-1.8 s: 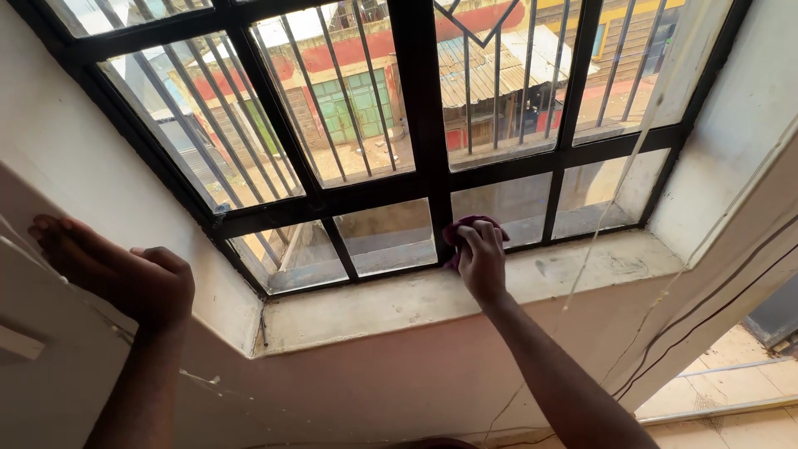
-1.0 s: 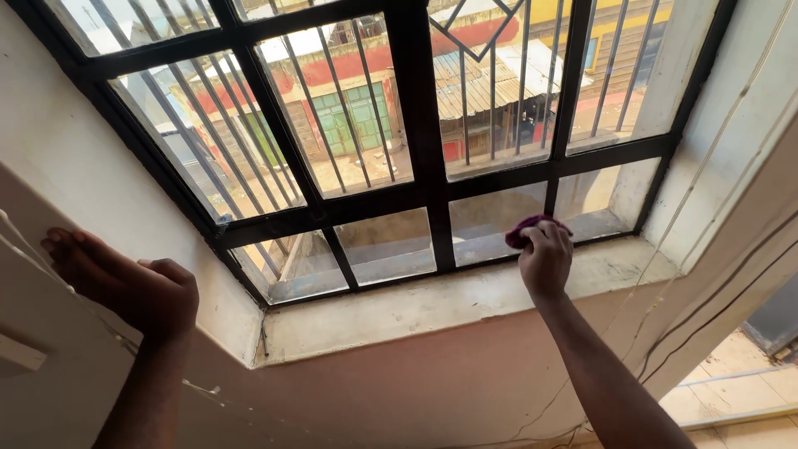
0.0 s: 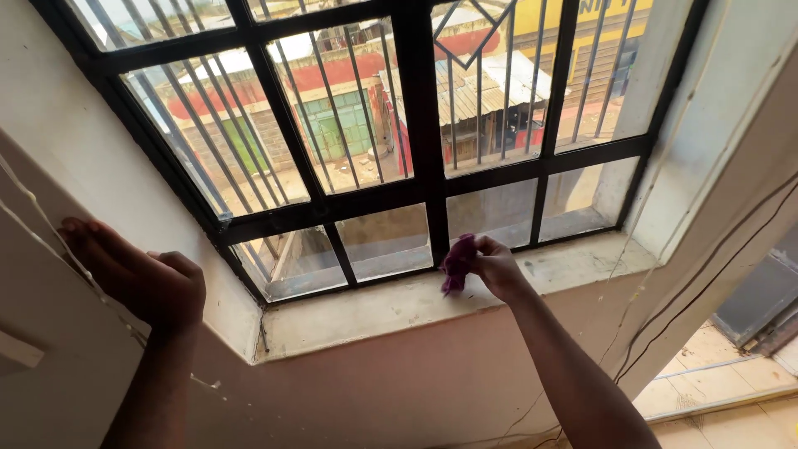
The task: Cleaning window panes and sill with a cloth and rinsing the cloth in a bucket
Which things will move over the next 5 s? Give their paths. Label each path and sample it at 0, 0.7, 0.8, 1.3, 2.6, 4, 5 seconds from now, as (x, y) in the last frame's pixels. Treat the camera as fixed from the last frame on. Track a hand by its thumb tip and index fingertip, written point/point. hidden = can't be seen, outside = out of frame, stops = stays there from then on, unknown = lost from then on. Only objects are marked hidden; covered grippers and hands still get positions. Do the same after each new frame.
purple cloth: (459, 261) (617, 179) (590, 178) (570, 188) (562, 210) (613, 200) (567, 219)
left hand: (137, 259)/(92, 227) (140, 255)/(94, 226) (142, 255)/(98, 226) (144, 257)/(95, 232) (153, 259)/(111, 240) (155, 257)/(114, 238) (144, 267)/(104, 232)
right hand: (459, 253)/(464, 253) (629, 186)/(613, 183) (597, 189)/(607, 169) (563, 196)/(552, 200) (557, 223)/(547, 226) (592, 212)/(592, 224) (577, 210)/(582, 199)

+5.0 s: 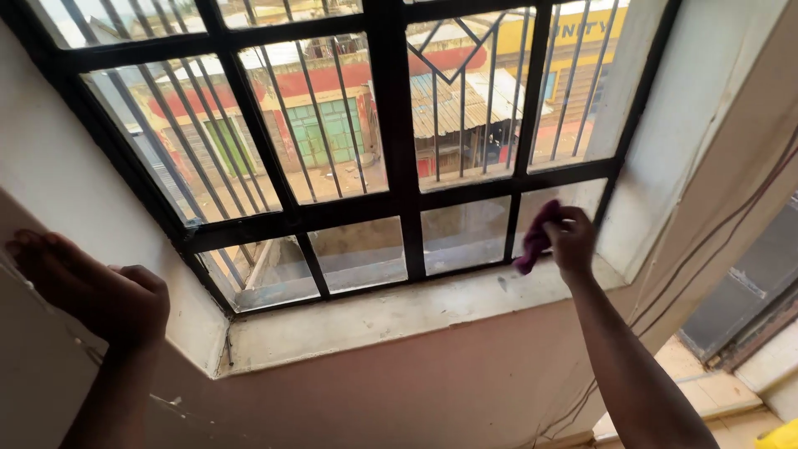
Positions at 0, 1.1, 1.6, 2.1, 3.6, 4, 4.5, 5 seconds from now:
purple cloth: (539, 234) (427, 202) (399, 223) (336, 244) (400, 269) (351, 259) (356, 264) (394, 265)
left hand: (94, 277)/(48, 240) (108, 269)/(57, 235) (113, 267)/(57, 231) (127, 269)/(74, 236) (116, 267)/(56, 230) (121, 264)/(74, 231) (121, 267)/(74, 233) (127, 266)/(75, 232)
right hand: (549, 226)/(553, 215) (418, 199)/(425, 201) (383, 229)/(385, 225) (317, 246)/(320, 245) (394, 277)/(396, 274) (340, 255)/(349, 259) (344, 295)/(348, 287) (398, 276)/(392, 269)

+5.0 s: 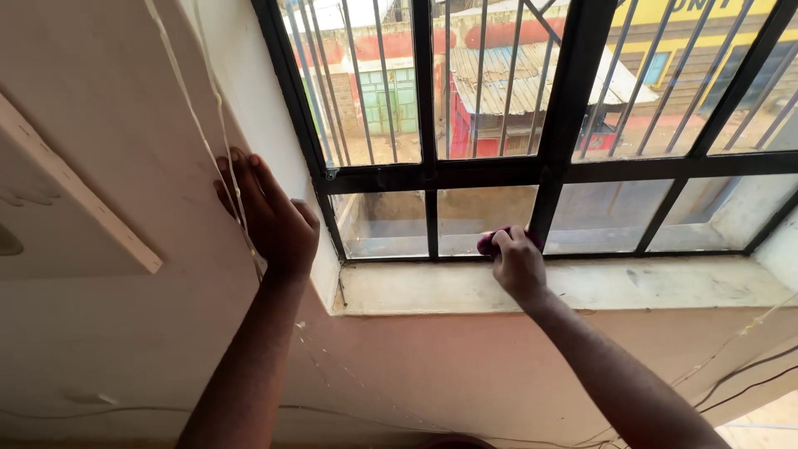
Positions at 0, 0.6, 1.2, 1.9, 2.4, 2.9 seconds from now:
purple cloth: (497, 242) (441, 250) (410, 216) (380, 239) (379, 216) (404, 240)
right hand: (500, 253)/(495, 245) (437, 250)/(446, 245) (402, 223)/(415, 207) (351, 246)/(347, 245) (376, 243)/(377, 249) (411, 252)/(406, 247)

